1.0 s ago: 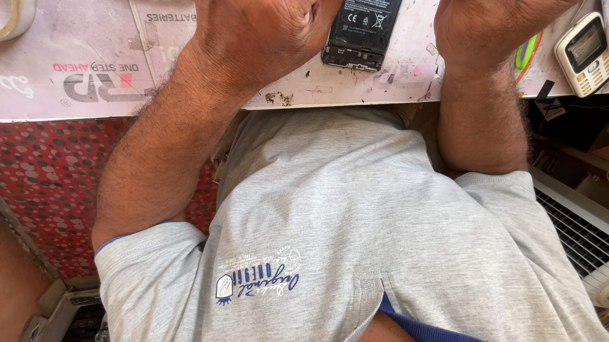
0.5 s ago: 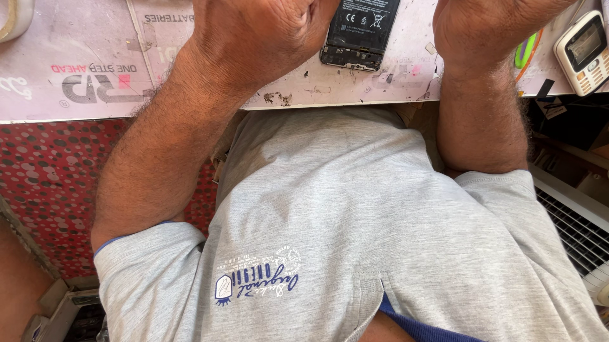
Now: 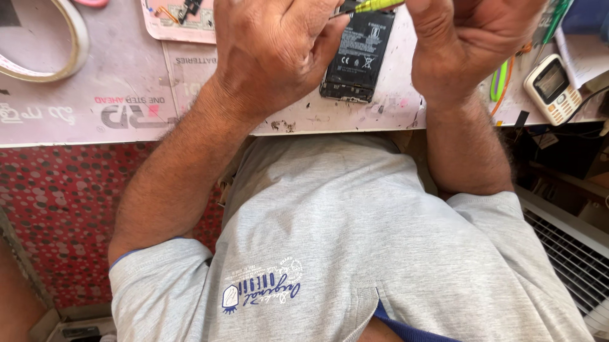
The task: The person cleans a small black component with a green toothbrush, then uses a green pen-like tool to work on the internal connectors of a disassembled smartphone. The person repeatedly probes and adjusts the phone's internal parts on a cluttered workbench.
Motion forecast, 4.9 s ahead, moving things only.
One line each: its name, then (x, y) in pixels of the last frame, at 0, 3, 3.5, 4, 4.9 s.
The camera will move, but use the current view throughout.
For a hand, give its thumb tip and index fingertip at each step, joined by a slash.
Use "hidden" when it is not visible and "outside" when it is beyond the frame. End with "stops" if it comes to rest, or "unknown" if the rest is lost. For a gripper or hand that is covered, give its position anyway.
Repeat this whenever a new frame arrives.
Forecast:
green pen-like precision screwdriver: (383, 4) (394, 108) hidden hidden hidden
right hand: (431, 2)/outside (380, 110)/(408, 84) (381, 107)/(375, 92) (389, 88)/(398, 70) (388, 79)/(389, 60)

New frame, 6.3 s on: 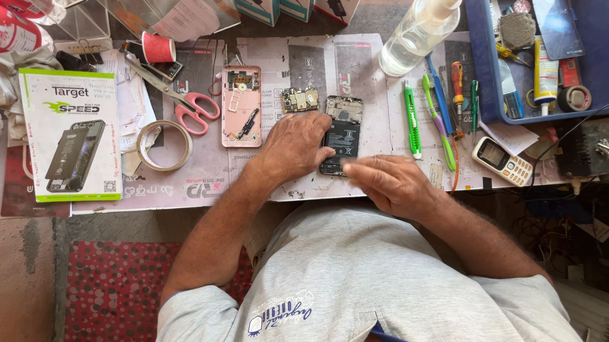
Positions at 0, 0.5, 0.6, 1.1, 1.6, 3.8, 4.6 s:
left hand: (333, 155)/(325, 130) (331, 158)/(323, 135) (332, 159)/(322, 136) (333, 160)/(325, 137) (334, 160)/(327, 135) (323, 191)/(319, 186) (312, 192)/(322, 158)
right hand: (354, 183)/(346, 168) (350, 185)/(343, 166) (352, 179)/(344, 163) (353, 182)/(345, 165) (355, 180)/(345, 168) (389, 161)/(383, 161) (390, 162)/(380, 162)

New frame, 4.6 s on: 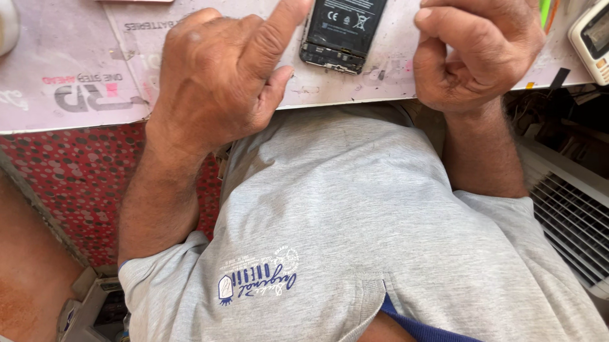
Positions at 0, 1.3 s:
left hand: (273, 73)/(292, 2) (271, 55)/(264, 23)
right hand: (437, 11)/(421, 16) outside

